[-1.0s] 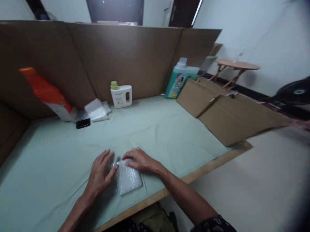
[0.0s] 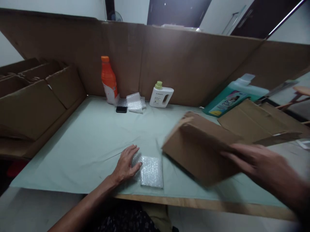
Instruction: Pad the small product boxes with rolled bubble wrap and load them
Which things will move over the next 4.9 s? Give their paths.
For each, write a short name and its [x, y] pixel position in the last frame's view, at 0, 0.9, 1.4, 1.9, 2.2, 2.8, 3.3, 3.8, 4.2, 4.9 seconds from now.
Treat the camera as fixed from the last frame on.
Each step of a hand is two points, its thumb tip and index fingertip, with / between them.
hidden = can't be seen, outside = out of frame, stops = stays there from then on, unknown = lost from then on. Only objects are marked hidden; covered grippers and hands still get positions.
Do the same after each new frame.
bubble wrap strip: [151, 171] [151, 171] [151, 171] [146, 174] [163, 180] [155, 178] [151, 171] [151, 171] [154, 176] [145, 170]
small cardboard box with snack packets: [203, 148] [152, 111] [152, 108] [151, 109] [151, 109] [151, 109] [151, 110] [152, 107] stops
left hand: [138, 161]/[139, 149] [130, 126]/[131, 116] [130, 122]/[130, 116] [131, 161]/[132, 154] [126, 160]/[130, 152] [125, 164]/[129, 151] [134, 123]/[131, 112] [128, 142]/[126, 135] [124, 159]/[126, 160] [142, 157]/[147, 151]
right hand: [208, 147]/[205, 147] [157, 127]/[161, 124] [159, 128]/[161, 124] [150, 166]/[147, 161] [194, 170]/[192, 172] [180, 176]/[177, 170] [163, 131]/[165, 124] [166, 145]/[164, 138] [176, 166]/[174, 168] [172, 184]/[167, 182]

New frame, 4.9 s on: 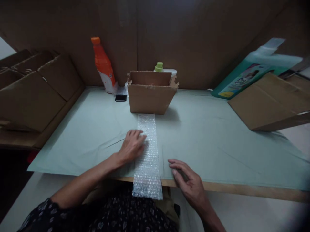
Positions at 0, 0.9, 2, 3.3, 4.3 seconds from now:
bubble wrap strip: [147, 156] [147, 151] [145, 143] [144, 153] [150, 151]
left hand: [143, 144]/[148, 138] [143, 169]/[147, 161] [141, 166]/[142, 153] [136, 161]/[138, 147] [142, 141]/[139, 130]
right hand: [173, 168]/[168, 166] [166, 192]/[152, 180] [153, 165]/[147, 162] [149, 164]/[147, 154] [153, 153]/[152, 149]

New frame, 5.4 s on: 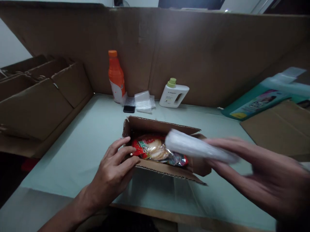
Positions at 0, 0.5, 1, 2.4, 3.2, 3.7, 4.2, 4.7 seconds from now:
bubble wrap strip: hidden hidden [141, 125] [78, 103] hidden hidden hidden hidden
small cardboard box with snack packets: [164, 150] [160, 137] [166, 137] [90, 100] [86, 89] stops
left hand: [132, 161]/[140, 161] [134, 152]/[142, 152] [133, 152]/[125, 130] [99, 126]/[85, 115] [94, 108]/[88, 105] [119, 144]/[119, 134] [126, 152]/[126, 142] [128, 152]/[128, 141]

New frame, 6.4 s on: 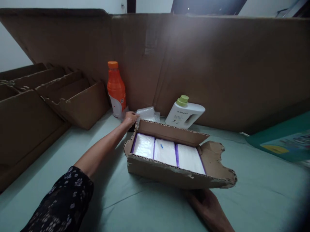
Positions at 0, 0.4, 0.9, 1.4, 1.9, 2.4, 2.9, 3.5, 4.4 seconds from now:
small cardboard box with white and purple packs: [173, 158] [171, 159] [169, 160] [165, 156] [165, 156] [165, 156] [165, 156] [165, 156] [166, 159]
layered bubble wrap sheets: [146, 113] [134, 103] [108, 190] outside outside outside outside outside outside
left hand: [140, 108]/[138, 107] [127, 97]/[125, 99] [105, 231]/outside outside [90, 222]/[89, 220] [82, 222]/[92, 189] outside [90, 211]/[93, 193] [131, 170]/[134, 147]
right hand: [185, 190]/[182, 182] [185, 188]/[183, 180] [187, 194]/[185, 177] outside outside outside outside outside/[151, 224] [172, 185]/[179, 171]

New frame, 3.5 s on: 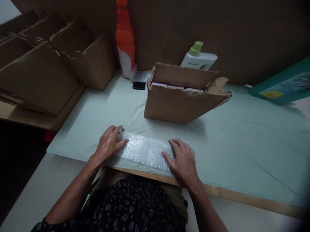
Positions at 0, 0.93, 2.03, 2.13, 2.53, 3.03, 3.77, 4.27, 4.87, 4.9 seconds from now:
small cardboard box with white and purple packs: [181, 95] [181, 98] [187, 88] stops
layered bubble wrap sheets: [145, 151] [159, 148] [154, 146] [158, 147] [158, 146] [161, 141] [162, 139] [163, 141] [186, 112] [196, 100]
left hand: [125, 139]/[124, 131] [150, 115]/[151, 97] [147, 154]/[150, 139] [144, 152]/[148, 139] [139, 133]/[144, 128] [135, 148]/[142, 144] [140, 138]/[140, 130] [140, 142]/[135, 125] [154, 122]/[157, 116] [157, 114]/[161, 104]
right hand: [164, 150]/[166, 143] [183, 120]/[188, 114] [159, 152]/[155, 142] [173, 152]/[168, 142] [176, 144]/[175, 141] [190, 158]/[181, 152] [188, 142]/[188, 137] [184, 146]/[190, 135] [205, 136]/[199, 125] [214, 128]/[213, 114]

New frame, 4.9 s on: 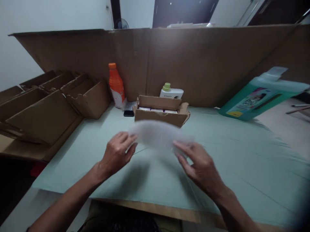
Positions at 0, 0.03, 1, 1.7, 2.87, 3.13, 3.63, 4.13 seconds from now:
small cardboard box with white and purple packs: [161, 112] [161, 112] [161, 114] [168, 121] [165, 124] [140, 125] [74, 130] [69, 121]
layered bubble wrap sheets: [159, 134] [161, 125] [161, 108] [167, 117] [165, 123] [139, 123] [69, 124] [64, 116]
left hand: [135, 144]/[138, 139] [136, 137]/[138, 129] [142, 96]/[140, 101] [148, 130]/[137, 114] [141, 139]/[128, 118] [117, 139]/[102, 124] [77, 148]/[47, 147] [72, 140]/[51, 138]
right hand: [177, 153]/[171, 144] [180, 146]/[176, 134] unknown

